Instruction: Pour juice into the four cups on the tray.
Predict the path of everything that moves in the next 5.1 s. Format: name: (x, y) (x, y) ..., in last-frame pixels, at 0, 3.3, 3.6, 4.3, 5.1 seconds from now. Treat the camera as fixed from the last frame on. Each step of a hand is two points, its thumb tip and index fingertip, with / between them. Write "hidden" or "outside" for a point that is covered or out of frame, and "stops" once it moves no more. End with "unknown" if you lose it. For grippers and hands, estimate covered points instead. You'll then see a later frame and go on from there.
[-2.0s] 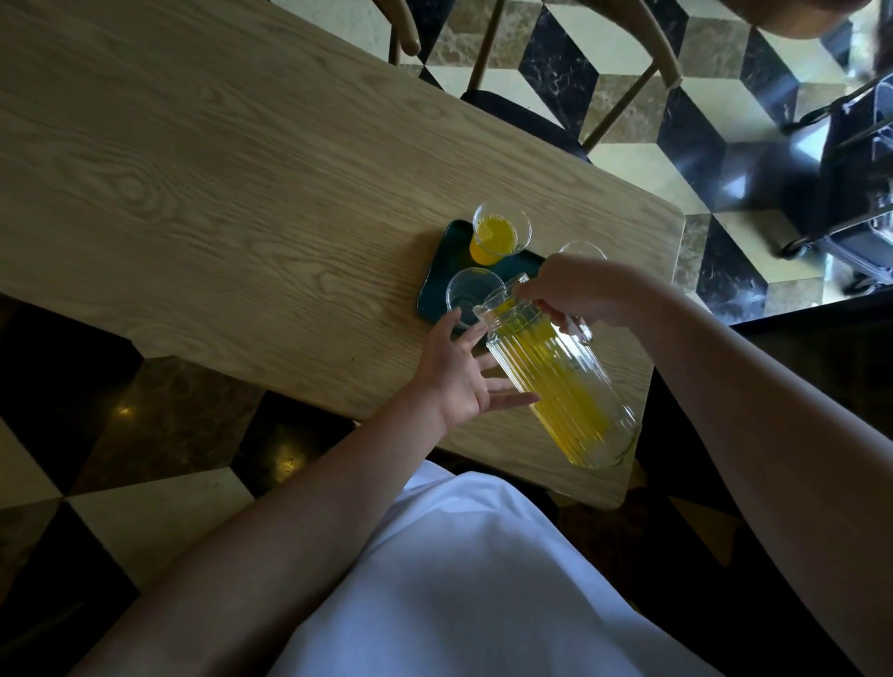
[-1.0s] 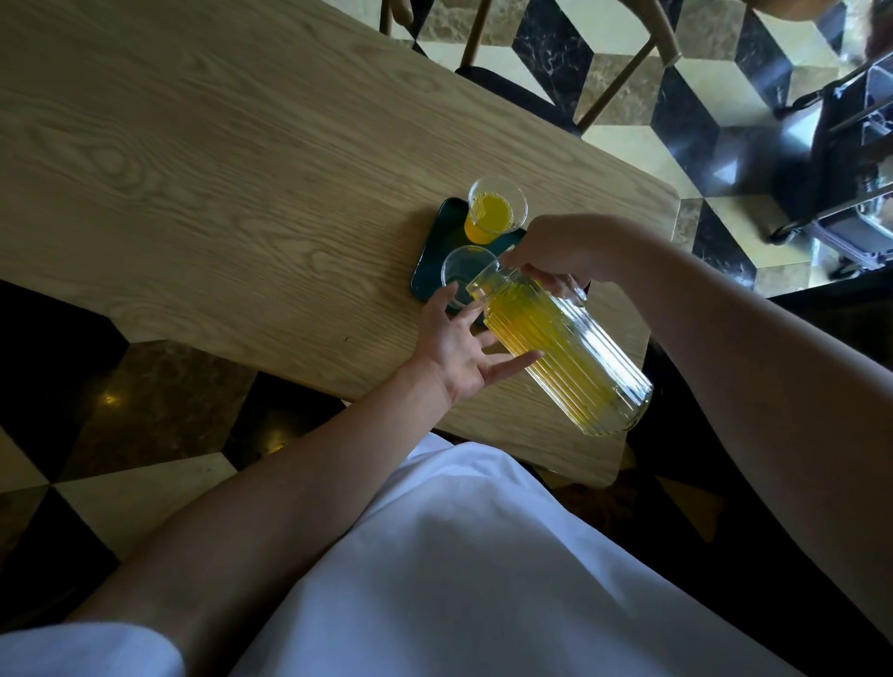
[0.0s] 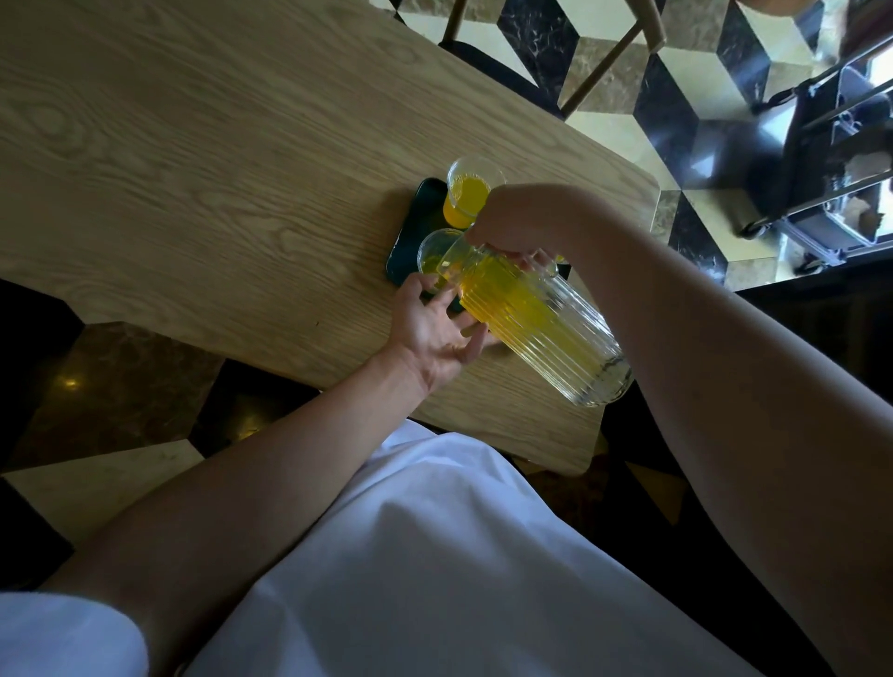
ribbed glass pitcher: (539, 321) hidden (539, 295) (552, 312) (362, 77)

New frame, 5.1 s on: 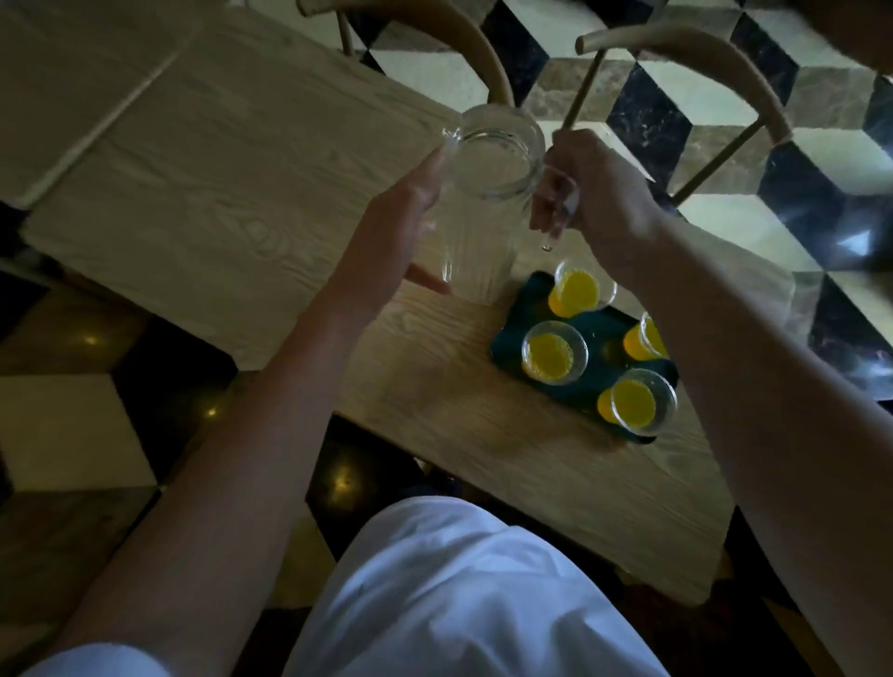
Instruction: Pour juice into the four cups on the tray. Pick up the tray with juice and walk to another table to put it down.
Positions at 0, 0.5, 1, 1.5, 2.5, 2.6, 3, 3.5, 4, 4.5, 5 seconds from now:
ribbed glass pitcher: (488, 207) (421, 224) (413, 213) stops
dark green tray: (592, 357) (592, 357) (592, 357) (592, 357) (592, 357) (592, 357) (592, 357) (592, 357) (653, 338) (628, 338) (623, 340)
clear plastic cup: (553, 355) (553, 355) (553, 355) (553, 355) (553, 355) (553, 355) (553, 355) (553, 355) (550, 355) (534, 360) (530, 362)
clear plastic cup: (638, 402) (638, 402) (638, 402) (638, 402) (638, 402) (638, 402) (638, 402) (638, 402) (622, 408) (611, 415) (607, 417)
left hand: (431, 176)/(442, 145) (380, 218)/(386, 181) (375, 204)/(379, 173) (380, 213)/(383, 176) (578, 327)/(589, 280) (595, 356)/(608, 313) (614, 381)/(623, 342) (585, 317)/(586, 289) (549, 269)/(529, 273) (527, 285)/(502, 293) (537, 277)/(503, 298)
right hand: (553, 141)/(547, 195) (475, 187)/(456, 227) (463, 178)/(447, 214) (463, 182)/(450, 216) (722, 327)/(665, 334) (747, 367)/(694, 372) (742, 415)/(725, 415) (739, 390)/(717, 388) (701, 367)/(695, 368) (679, 380)/(680, 380) (671, 386)/(669, 379)

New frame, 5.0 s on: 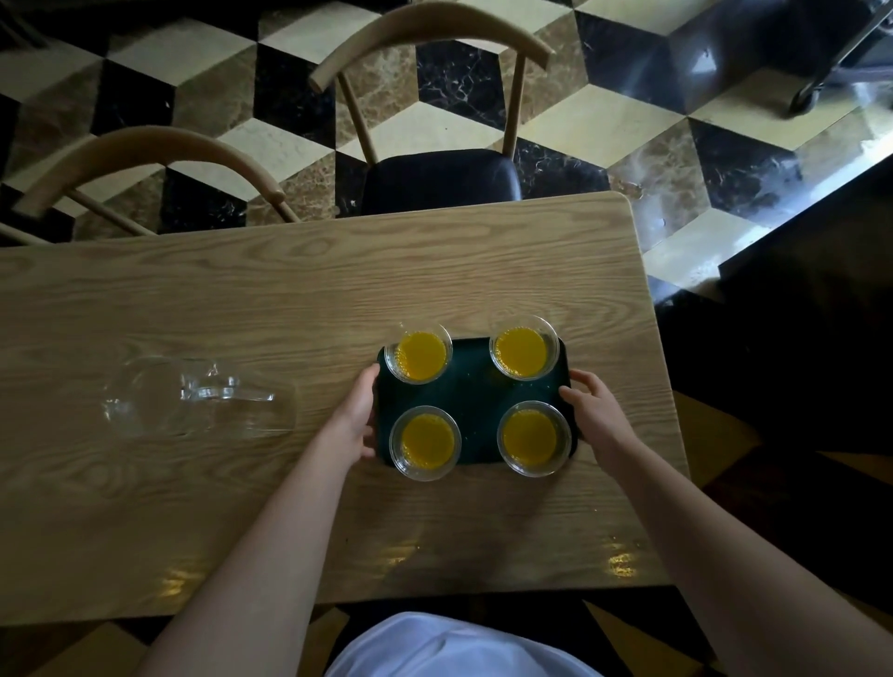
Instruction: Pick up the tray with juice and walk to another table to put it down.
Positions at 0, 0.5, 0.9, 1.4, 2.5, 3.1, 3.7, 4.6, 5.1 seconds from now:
dark green tray: (474, 401) (477, 401) (479, 404) (486, 415) (499, 327) (507, 104) hidden hidden hidden
clear plastic cup: (419, 352) (417, 353) (422, 351) (426, 355) (377, 220) outside hidden hidden hidden
clear plastic cup: (523, 348) (524, 346) (529, 344) (543, 350) (591, 198) outside hidden hidden hidden
clear plastic cup: (426, 442) (428, 445) (430, 444) (434, 453) (396, 376) (205, 115) hidden hidden hidden
clear plastic cup: (533, 438) (537, 436) (543, 435) (556, 439) (608, 326) (772, 39) hidden hidden hidden
left hand: (380, 362)/(374, 384) (382, 358)/(383, 376) (386, 366)/(389, 379) (392, 376)/(404, 391) (318, 280)/(358, 303) outside unknown
right hand: (564, 387)/(564, 372) (565, 393)/(569, 361) (567, 395)/(571, 362) (577, 408)/(587, 369) (664, 318)/(640, 248) (866, 34)/outside unknown

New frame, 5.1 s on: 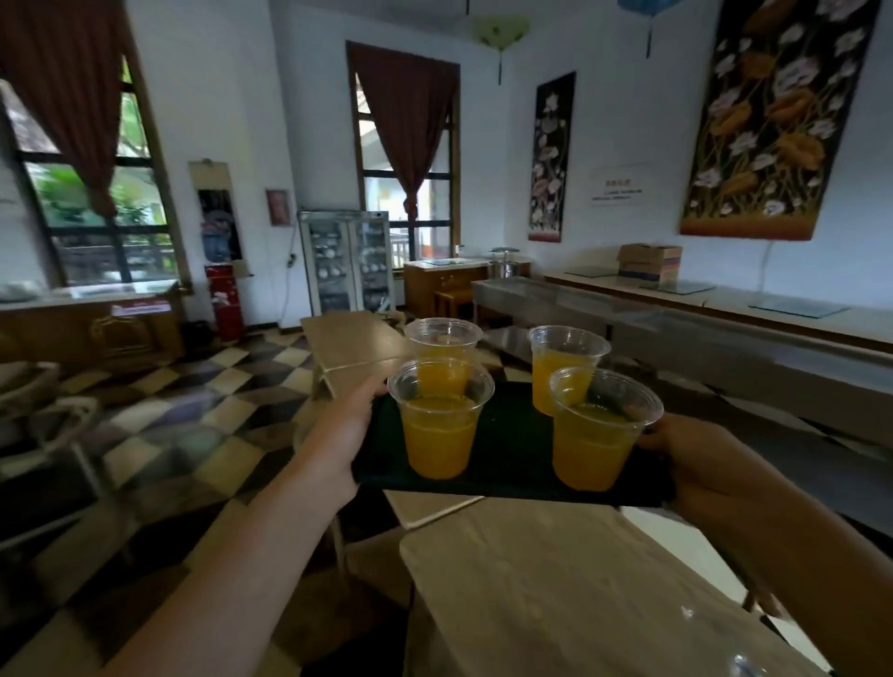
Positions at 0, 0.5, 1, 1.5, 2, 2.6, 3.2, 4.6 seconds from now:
dark green tray: (512, 441) (358, 427) (321, 367) (272, 344) (220, 315) (228, 293) (249, 279) (312, 273)
clear plastic cup: (444, 355) (296, 361) (272, 322) (234, 310) (194, 285) (208, 271) (235, 262) (310, 261)
clear plastic cup: (565, 366) (400, 359) (350, 318) (295, 306) (242, 285) (245, 272) (262, 262) (323, 263)
clear plastic cup: (441, 417) (294, 417) (271, 362) (233, 340) (191, 310) (206, 289) (233, 276) (304, 271)
clear plastic cup: (599, 429) (424, 407) (367, 351) (308, 332) (249, 307) (250, 288) (266, 274) (320, 273)
left hand: (401, 371)/(417, 385) (250, 386)/(267, 397) (242, 341)/(252, 352) (206, 320)/(215, 331) (168, 294)/(179, 304) (192, 274)/(198, 283) (221, 269)/(227, 273) (301, 267)/(301, 268)
right hand: (634, 442)/(602, 420) (454, 408)/(436, 392) (390, 357)/(374, 341) (328, 336)/(317, 326) (265, 314)/(259, 303) (265, 295)/(262, 290) (277, 280)/(271, 273) (325, 273)/(327, 271)

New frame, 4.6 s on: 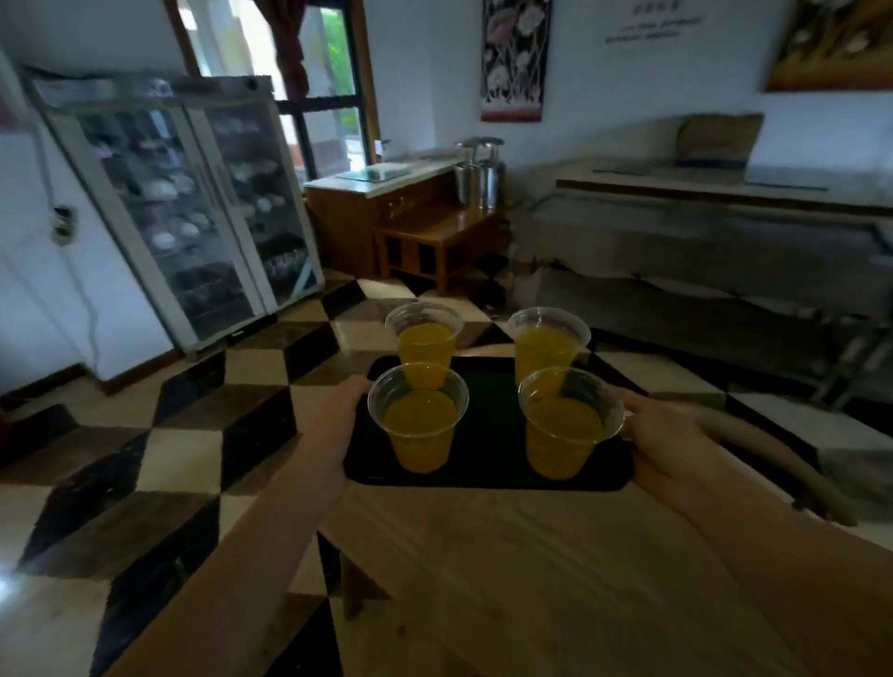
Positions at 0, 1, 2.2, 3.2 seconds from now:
dark green tray: (490, 423) (546, 453) (548, 526) (547, 525)
clear plastic cup: (424, 342) (521, 381) (534, 468) (534, 471)
clear plastic cup: (546, 346) (615, 419) (605, 512) (602, 513)
clear plastic cup: (419, 416) (493, 443) (503, 523) (504, 523)
clear plastic cup: (567, 422) (599, 491) (581, 574) (578, 573)
left hand: (380, 384)/(390, 398) (480, 394)/(487, 409) (490, 474)/(500, 478) (498, 468)/(501, 481)
right hand: (597, 416)/(572, 385) (632, 498)/(640, 459) (609, 577)/(623, 548) (603, 583)/(618, 547)

